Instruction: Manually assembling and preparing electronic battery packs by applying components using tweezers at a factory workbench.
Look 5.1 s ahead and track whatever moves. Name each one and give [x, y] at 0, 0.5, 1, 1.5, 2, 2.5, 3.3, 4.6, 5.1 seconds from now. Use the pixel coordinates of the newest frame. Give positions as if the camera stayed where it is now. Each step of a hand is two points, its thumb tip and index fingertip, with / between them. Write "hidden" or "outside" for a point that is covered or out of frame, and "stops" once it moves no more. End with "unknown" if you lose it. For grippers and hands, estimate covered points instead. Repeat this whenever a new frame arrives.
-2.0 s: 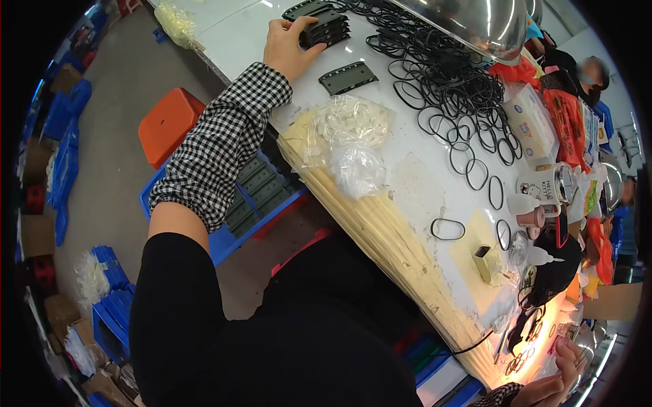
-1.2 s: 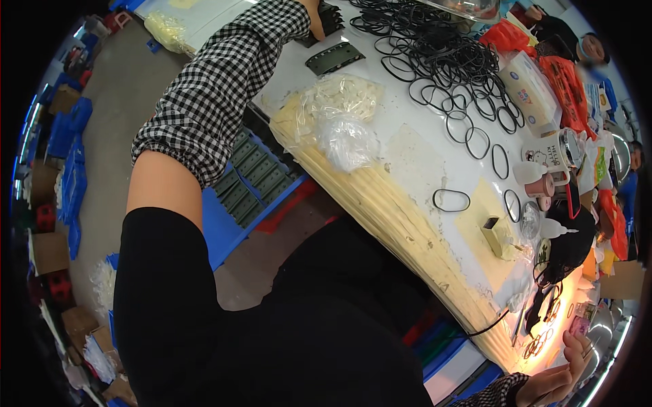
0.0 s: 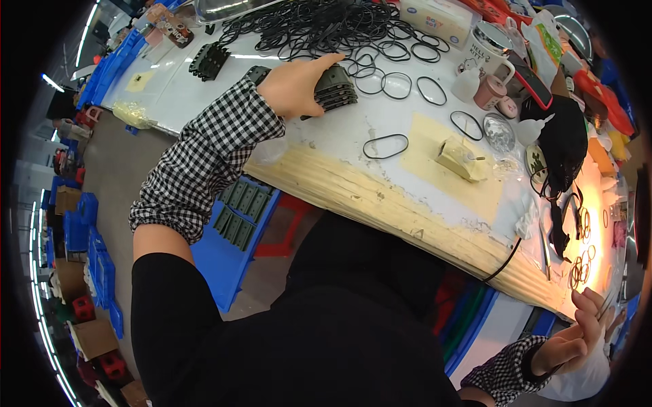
stack of three green toy tank chassis: [332, 86] [331, 86] [387, 186] [437, 202] [414, 181] [423, 155] [429, 164] [427, 160] [426, 157]
metal tweezers: [601, 313] [571, 278] [460, 224] [480, 237] [509, 240] [493, 203] [502, 202] [498, 204] [495, 203]
left hand: [320, 109]/[340, 56] [323, 104]/[333, 51] [368, 210]/[413, 142] [393, 255]/[435, 175] [401, 207]/[413, 149] [407, 181]/[417, 132] [419, 193]/[428, 143] [419, 189]/[424, 140] [416, 186]/[422, 137]
right hand: [580, 355]/[582, 309] [561, 325]/[543, 283] [418, 219]/[442, 155] [434, 227]/[460, 182] [473, 210]/[501, 177] [486, 164]/[493, 163] [494, 157]/[490, 156] [489, 166]/[485, 162] [498, 159]/[502, 164]

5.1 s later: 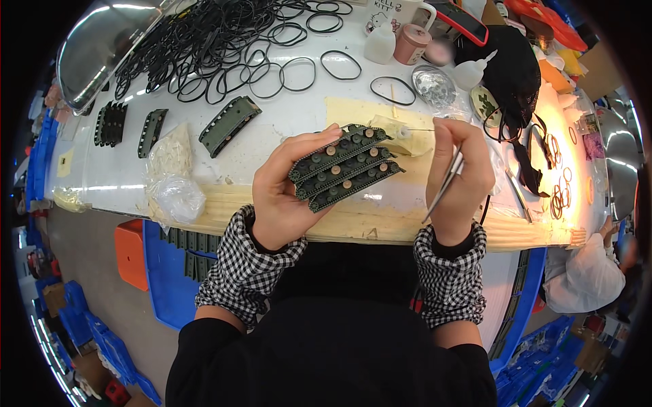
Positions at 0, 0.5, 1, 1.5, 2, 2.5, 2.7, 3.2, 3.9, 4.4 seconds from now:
metal tweezers: [447, 178] [453, 192] [452, 189] [461, 194] [433, 178] [431, 166] [462, 191] [429, 185] [454, 193] [428, 190]
thin glue applicator needle: [423, 129] [407, 154] [405, 154] [417, 137] [380, 138] [411, 134] [424, 138] [375, 154] [414, 145] [379, 159]
right hand: [439, 125]/[445, 130] [433, 149]/[428, 149] [431, 148]/[426, 148] [442, 137]/[442, 137] [401, 132]/[400, 128] [423, 128]/[431, 130] [445, 138]/[447, 140] [398, 145]/[395, 139] [433, 141]/[438, 141] [399, 151]/[399, 149]

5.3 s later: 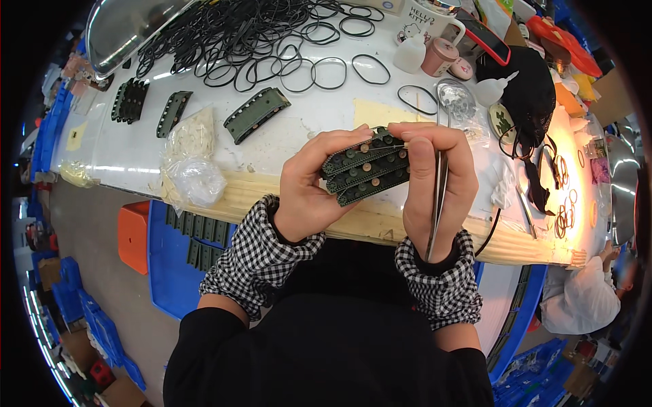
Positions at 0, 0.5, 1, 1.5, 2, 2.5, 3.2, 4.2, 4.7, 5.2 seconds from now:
metal tweezers: [440, 186] [453, 186] [477, 196] [431, 194] [475, 189] [441, 200] [455, 200] [425, 186] [426, 192] [416, 191]
thin glue applicator needle: [390, 148] [409, 142] [447, 144] [382, 164] [448, 138] [393, 175] [416, 160] [371, 151] [374, 168] [361, 168]
left hand: [376, 189]/[368, 137] [376, 187]/[367, 136] [375, 186]/[364, 132] [369, 185]/[365, 134] [371, 186]/[361, 132] [369, 184]/[357, 131] [370, 185]/[357, 131] [376, 191]/[372, 142] stops
right hand: [407, 139]/[407, 137] [435, 134]/[429, 132] [461, 146]/[468, 148] [393, 156]/[399, 153] [466, 137]/[467, 139] [405, 166]/[413, 163] [432, 154]/[433, 153] [386, 142]/[391, 141] [385, 154]/[391, 154] [373, 155]/[384, 155]

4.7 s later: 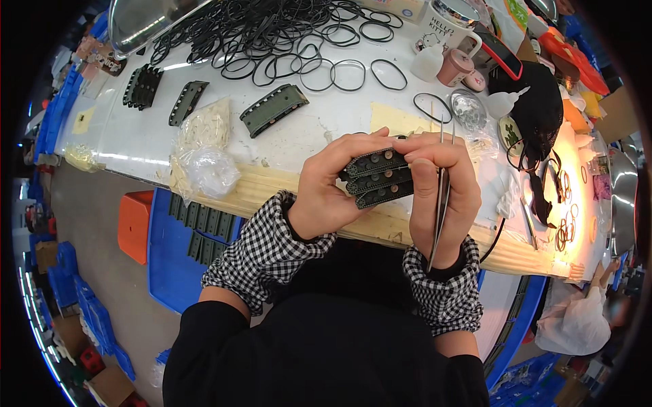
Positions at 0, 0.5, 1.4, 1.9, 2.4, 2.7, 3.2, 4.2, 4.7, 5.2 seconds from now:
stack of three green toy tank chassis: [385, 175] [381, 174] [377, 154] [376, 157] [374, 172] [392, 198] [400, 226] stops
metal tweezers: [442, 195] [432, 194] [486, 210] [430, 199] [485, 191] [489, 209] [463, 203] [477, 189] [467, 208] [459, 207]
thin glue applicator needle: [393, 169] [381, 169] [457, 156] [384, 174] [461, 144] [454, 156] [409, 178] [457, 144] [413, 190] [404, 188]
left hand: [392, 191]/[392, 144] [390, 191]/[388, 143] [378, 178]/[368, 121] [381, 181]/[372, 124] [368, 199]/[374, 145] [381, 220]/[397, 174] [389, 246]/[413, 207] [389, 244]/[416, 207] [396, 247]/[418, 208] [397, 248]/[419, 208]
right hand: [405, 156]/[410, 157] [393, 156]/[404, 158] [469, 155]/[475, 158] [392, 166]/[401, 164] [478, 143]/[480, 147] [472, 152]/[474, 154] [430, 164]/[423, 160] [473, 140]/[481, 145] [430, 175]/[428, 173] [422, 174]/[423, 172]

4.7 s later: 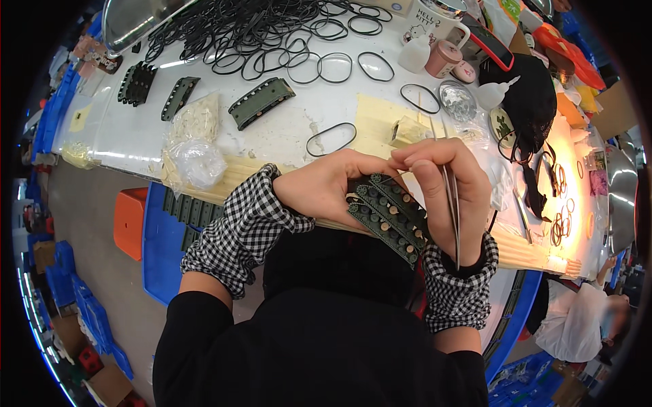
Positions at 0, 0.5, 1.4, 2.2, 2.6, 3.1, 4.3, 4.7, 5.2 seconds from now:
stack of three green toy tank chassis: [389, 217] [388, 216] [386, 214] [383, 196] [363, 155] [398, 150] [366, 168] [360, 144] [361, 155]
metal tweezers: [451, 193] [442, 193] [428, 204] [463, 173] [482, 182] [436, 201] [456, 200] [453, 169] [471, 199]
thin glue applicator needle: [394, 176] [384, 175] [371, 197] [441, 132] [437, 132] [437, 132] [437, 132] [437, 132] [436, 151]
left hand: [380, 236]/[403, 197] [380, 237]/[404, 196] [382, 232]/[405, 191] [368, 222]/[391, 175] [358, 182]/[365, 130] [388, 193]/[390, 105] [355, 194]/[365, 135] [353, 168]/[355, 113] [351, 178]/[358, 126]
right hand: [411, 160]/[409, 159] [403, 160]/[405, 158] [381, 183]/[389, 178] [454, 126]/[461, 126] [444, 144]/[470, 138] [385, 188]/[428, 173] [400, 211]/[445, 188] [440, 132]/[450, 125] [467, 145]/[457, 143]

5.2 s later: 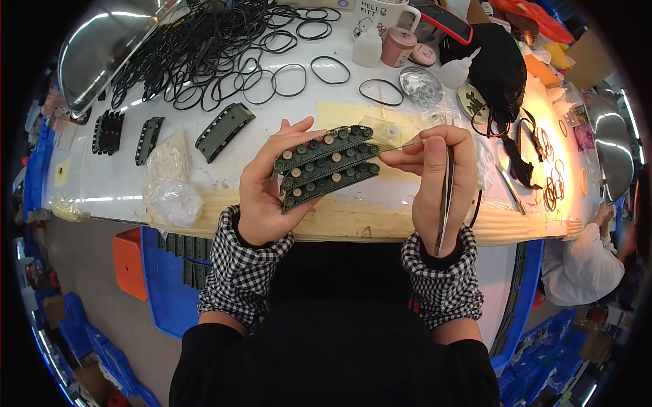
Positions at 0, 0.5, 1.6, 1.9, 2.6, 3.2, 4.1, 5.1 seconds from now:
metal tweezers: [446, 190] [447, 187] [449, 177] [427, 174] [446, 187] [440, 177] [423, 171] [439, 181]
thin glue applicator needle: [401, 147] [403, 142] [410, 122] [408, 129] [403, 144] [393, 127] [403, 128] [393, 132]
right hand: [433, 135]/[422, 134] [433, 131]/[422, 130] [436, 115]/[432, 119] [422, 125]/[429, 128] [427, 134]/[423, 137] [415, 121]/[409, 118] [416, 123]/[423, 128] [416, 127]/[413, 127]

